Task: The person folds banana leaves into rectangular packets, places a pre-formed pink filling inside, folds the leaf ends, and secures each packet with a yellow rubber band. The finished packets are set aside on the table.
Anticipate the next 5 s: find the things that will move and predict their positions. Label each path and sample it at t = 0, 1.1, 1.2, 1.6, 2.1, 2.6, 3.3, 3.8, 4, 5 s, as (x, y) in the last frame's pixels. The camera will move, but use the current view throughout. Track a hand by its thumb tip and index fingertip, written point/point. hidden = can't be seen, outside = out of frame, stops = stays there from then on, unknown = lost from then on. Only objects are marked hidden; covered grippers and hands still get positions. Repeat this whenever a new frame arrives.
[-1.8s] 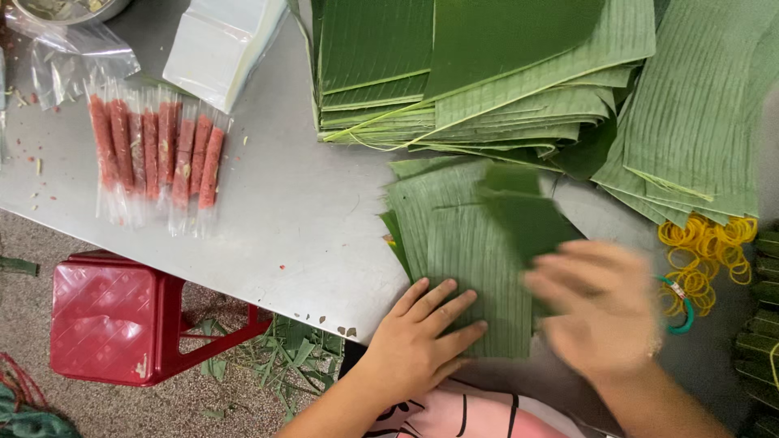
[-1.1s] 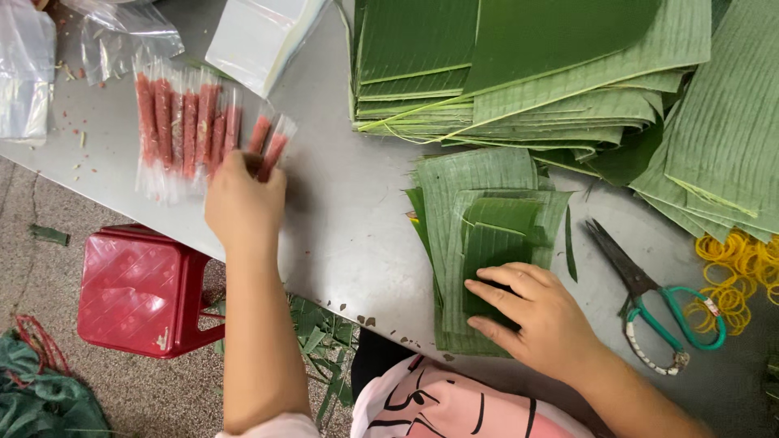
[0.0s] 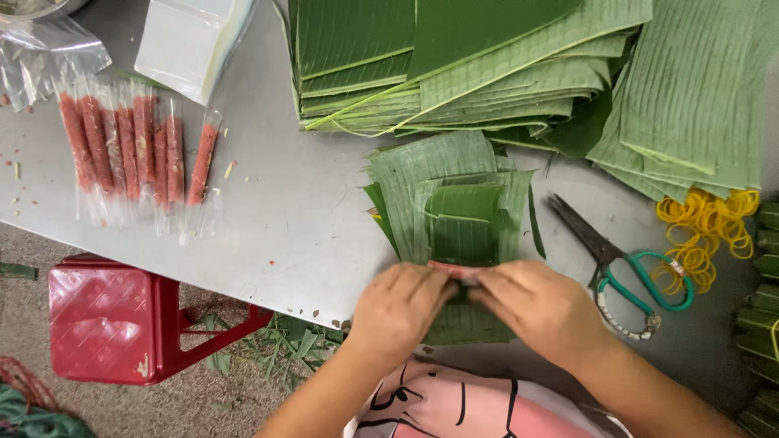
pink filling stick in clear plastic: (453, 270) (432, 233) (435, 267) hidden hidden hidden hidden hidden hidden hidden
banana leaf wrapper packet: (472, 249) (467, 253) (467, 247) (468, 232) (468, 232) (458, 207) (464, 288) (469, 286) (476, 322) (530, 326)
small dark banana leaf piece: (464, 229) (458, 228) (462, 261) hidden hidden hidden hidden hidden hidden hidden
left hand: (449, 294)/(442, 272) (448, 335)/(453, 315) (447, 332)/(457, 308) (463, 262)/(467, 228) (464, 259)/(457, 239) (456, 228)/(450, 189) (462, 288)/(473, 247) (476, 343)/(464, 232) (466, 333)/(484, 261) (501, 357)/(521, 275)
right hand: (480, 301)/(480, 277) (479, 261)/(475, 234) (482, 287)/(477, 258) (484, 281)/(484, 249) (480, 272)/(477, 245) (475, 230)/(472, 192) (489, 343)/(475, 275) (486, 346)/(471, 269) (471, 350)/(462, 302) (527, 284)/(516, 277)

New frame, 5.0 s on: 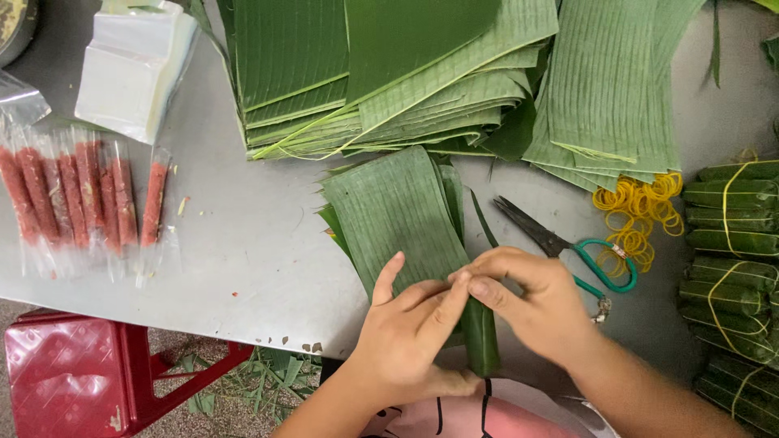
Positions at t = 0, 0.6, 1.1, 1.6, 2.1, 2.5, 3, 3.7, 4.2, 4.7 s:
pink filling stick in clear plastic: (153, 203) (153, 203) (153, 203) (153, 203) (153, 203) (153, 203) (153, 203) (130, 224) (150, 309) (116, 231)
banana leaf wrapper packet: (480, 331) (450, 313) (379, 308) (377, 284) (265, 270) (371, 313) (375, 350) (279, 237) stops
banana leaf wrapper packet: (426, 49) (426, 49) (426, 49) (426, 49) (426, 49) (426, 49) (426, 49) (426, 49) (412, 43) (402, 37)
yellow rubber band: hidden hidden (399, 299) (372, 307) (322, 337) (358, 327) (386, 358) (261, 244) stops
left hand: (465, 363)/(467, 282) (463, 362)/(425, 256) (384, 367)/(391, 252) (404, 324)/(355, 237) (316, 309)/(304, 238) (434, 340)/(349, 268) (401, 411)/(388, 288) (244, 197)/(172, 158) (173, 359)/(164, 365) (158, 250)/(105, 241)
right hand: (479, 289)/(470, 282) (575, 239)/(585, 227) (435, 294)/(436, 288) (434, 337)/(429, 329) (434, 379)/(430, 370) (429, 320)/(398, 289) (423, 293)/(415, 306) (397, 239)/(382, 219) (367, 119)/(363, 67) (398, 87)/(385, 66)

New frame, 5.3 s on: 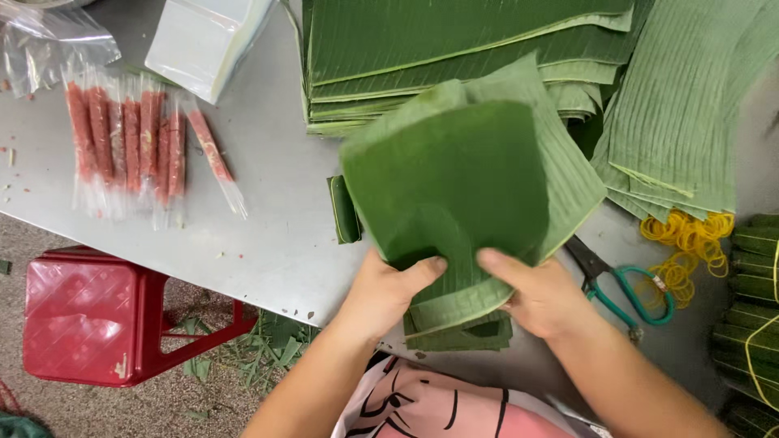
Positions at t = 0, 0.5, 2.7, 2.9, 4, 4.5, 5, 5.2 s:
banana leaf wrapper packet: (463, 195) (280, 175) (286, 203) (323, 208) (484, 278) (462, 322) (453, 240) (449, 248)
left hand: (437, 252)/(438, 225) (325, 191)/(332, 175) (280, 210)/(297, 173) (313, 193)/(322, 160) (448, 299)/(462, 283) (463, 301)/(475, 282) (456, 347)/(465, 302) (446, 356)/(457, 324)
right hand: (502, 246)/(482, 229) (522, 246)/(507, 225) unknown

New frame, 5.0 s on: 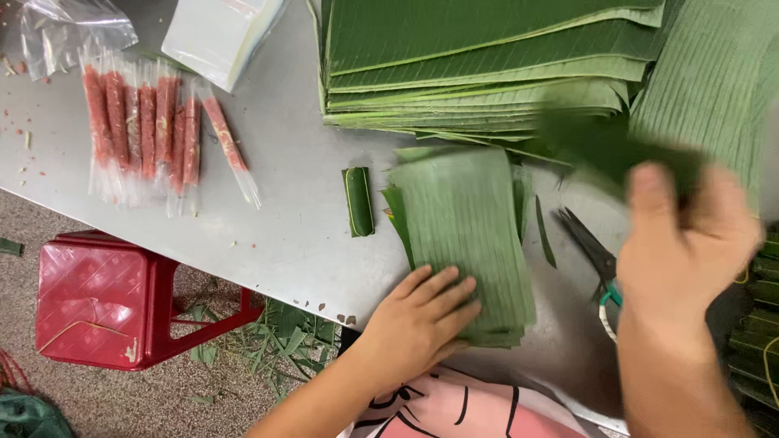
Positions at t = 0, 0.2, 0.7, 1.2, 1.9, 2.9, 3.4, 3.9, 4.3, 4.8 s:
pink filling stick in clear plastic: (225, 135) (225, 135) (218, 126) (424, 269) (457, 272) hidden hidden hidden hidden hidden
banana leaf wrapper packet: (463, 237) (459, 245) (459, 245) (459, 245) (459, 246) (460, 260) (459, 252) (460, 244) (457, 220) (454, 237)
left hand: (462, 345)/(472, 300) (451, 353)/(462, 322) (235, 138)/(217, 132) (414, 273)/(413, 248) (436, 313)/(441, 279) (452, 355)/(461, 328) (455, 274)/(452, 264) (454, 266)/(452, 247) (451, 245)/(447, 212) (468, 273)/(458, 222)
right hand: (597, 184)/(606, 172) (461, 253)/(440, 232) (459, 295)/(436, 270) (470, 296)/(463, 262) (475, 308)/(469, 277) (475, 286)/(465, 260) (478, 305)/(476, 275) (473, 280)/(471, 257) (479, 248)/(463, 221) (484, 268)/(484, 188)

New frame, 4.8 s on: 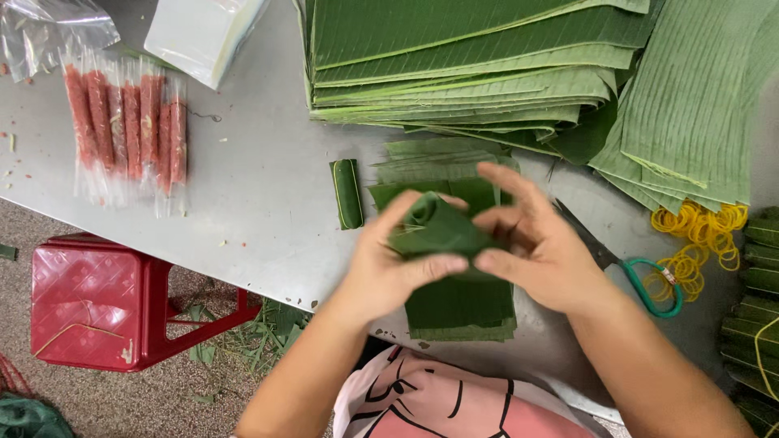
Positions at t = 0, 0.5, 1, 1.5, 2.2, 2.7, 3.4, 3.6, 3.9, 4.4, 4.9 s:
banana leaf wrapper packet: (444, 229) (443, 248) (453, 272) (487, 321) (509, 299) (516, 297) (477, 328) (437, 265) (445, 271) (444, 292) (447, 324)
yellow rubber band: hidden hidden hidden hidden hidden hidden (513, 269) (441, 270) (454, 302) (453, 291) (467, 329)
left hand: (459, 265)/(448, 213) (463, 278)/(449, 219) (463, 329)/(451, 225) (455, 307)/(503, 295) (481, 332)/(506, 259) (512, 354)/(490, 241) (467, 382)/(473, 258) (454, 323)/(418, 220) (425, 299)/(444, 220) (475, 329)/(420, 239) (450, 389)/(456, 265)
right hand: (476, 259)/(475, 179) (460, 318)/(446, 264) (463, 327)/(451, 261) (466, 318)/(466, 300) (518, 274)/(505, 259) (641, 234)/(655, 221) (519, 264)/(508, 267) (483, 319)/(484, 319) (467, 336)/(477, 323) (478, 288)/(454, 244) (481, 285)/(463, 290)

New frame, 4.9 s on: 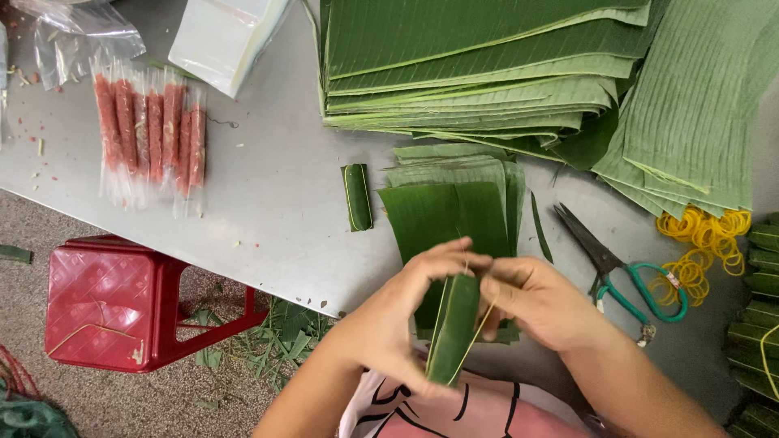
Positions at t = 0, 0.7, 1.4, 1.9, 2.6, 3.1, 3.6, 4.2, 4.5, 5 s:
banana leaf wrapper packet: (453, 328) (317, 217) stops
yellow rubber band: (472, 335) (318, 217) (318, 217) (318, 217) hidden hidden hidden hidden hidden hidden
large dark green banana leaf: (472, 30) (472, 30) (472, 30) (469, 12) (456, 103) (474, 124) (280, 165) (441, 161) (247, 189) (409, 168)
left hand: (455, 395)/(461, 272) (368, 256)/(355, 241) (434, 272)/(391, 206) (431, 258)/(405, 211) (367, 177)/(385, 168) (385, 192)/(399, 182) (297, 186)/(302, 171) (386, 202)/(397, 189) (235, 195)/(268, 165) (391, 221)/(400, 197)
right hand: (485, 292)/(467, 298) (483, 304)/(478, 283) (464, 88)/(470, 64) outside (484, 230)/(474, 203) (488, 206)/(475, 207) (588, 170)/(566, 205) (495, 209)/(482, 199) (618, 231)/(608, 240) (431, 268)/(429, 226)

